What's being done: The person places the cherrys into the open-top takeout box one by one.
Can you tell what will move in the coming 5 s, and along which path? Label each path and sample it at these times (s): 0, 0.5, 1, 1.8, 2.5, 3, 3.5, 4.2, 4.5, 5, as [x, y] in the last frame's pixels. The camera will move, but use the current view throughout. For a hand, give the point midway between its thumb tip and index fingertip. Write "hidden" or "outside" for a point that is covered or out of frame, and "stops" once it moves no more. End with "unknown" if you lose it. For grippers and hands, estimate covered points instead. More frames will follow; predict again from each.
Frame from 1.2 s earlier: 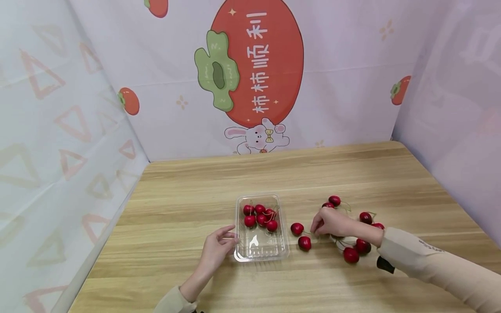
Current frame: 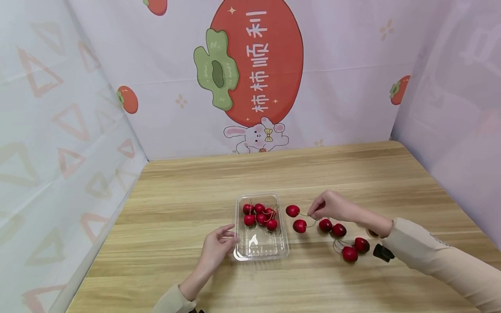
pair of red cherries: [296, 218] [286, 222] [278, 228] [272, 235] [272, 238] [273, 241] [268, 241] stops
right hand: [312, 218] [301, 221] [292, 225] [285, 232] [285, 234] [283, 236] [282, 236] [295, 226] [304, 221] [321, 213]

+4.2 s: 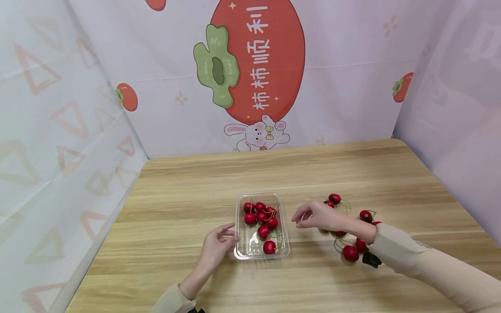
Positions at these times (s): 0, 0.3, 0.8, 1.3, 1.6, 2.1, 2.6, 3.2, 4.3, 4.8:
right hand: [296, 225] [305, 220] [322, 212] [336, 210] [341, 209] [346, 208] [349, 209] [349, 210] [349, 205] [345, 202]

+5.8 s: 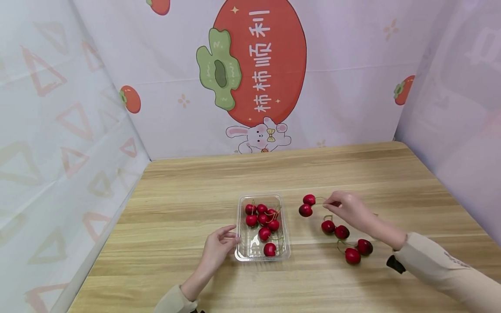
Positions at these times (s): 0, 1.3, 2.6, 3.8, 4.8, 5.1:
pair of red cherries: [308, 205] [270, 222] [258, 234] [256, 238] stops
right hand: [326, 209] [285, 221] [269, 231] [270, 231] [295, 221] [305, 219]

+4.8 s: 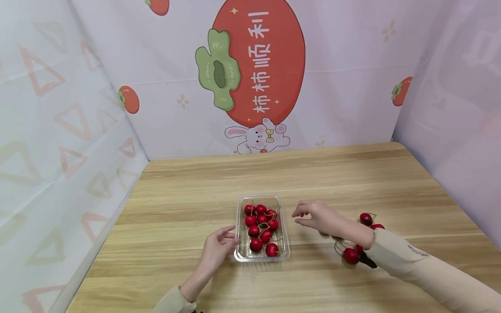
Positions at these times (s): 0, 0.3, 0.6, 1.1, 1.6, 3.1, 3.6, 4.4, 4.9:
pair of red cherries: [333, 229] [333, 229] [333, 229] [333, 229] [333, 229] [335, 231] [333, 230] [320, 223] [312, 221]
right hand: [294, 221] [304, 219] [314, 218] [327, 215] [331, 215] [330, 219] [330, 216] [328, 208] [323, 206]

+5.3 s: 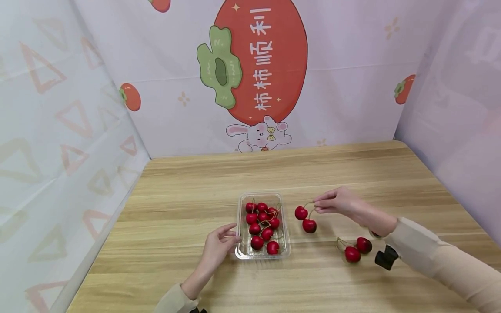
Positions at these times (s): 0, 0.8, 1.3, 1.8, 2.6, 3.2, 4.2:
pair of red cherries: [305, 219] [281, 225] [269, 230] [261, 233] [256, 232] [252, 233] [254, 238]
right hand: [318, 204] [293, 209] [279, 214] [269, 218] [261, 225] [258, 228] [271, 225]

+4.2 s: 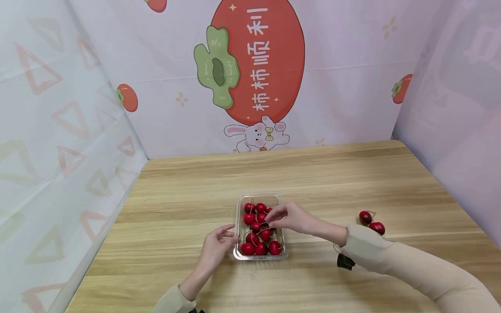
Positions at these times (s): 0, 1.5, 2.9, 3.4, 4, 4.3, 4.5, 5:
pair of red cherries: [356, 250] [356, 250] [356, 250] [356, 250] [358, 249] [355, 248] [353, 248] [347, 245]
right hand: [268, 225] [321, 226] [336, 242] [336, 242] [337, 240] [338, 237] [338, 236] [336, 231]

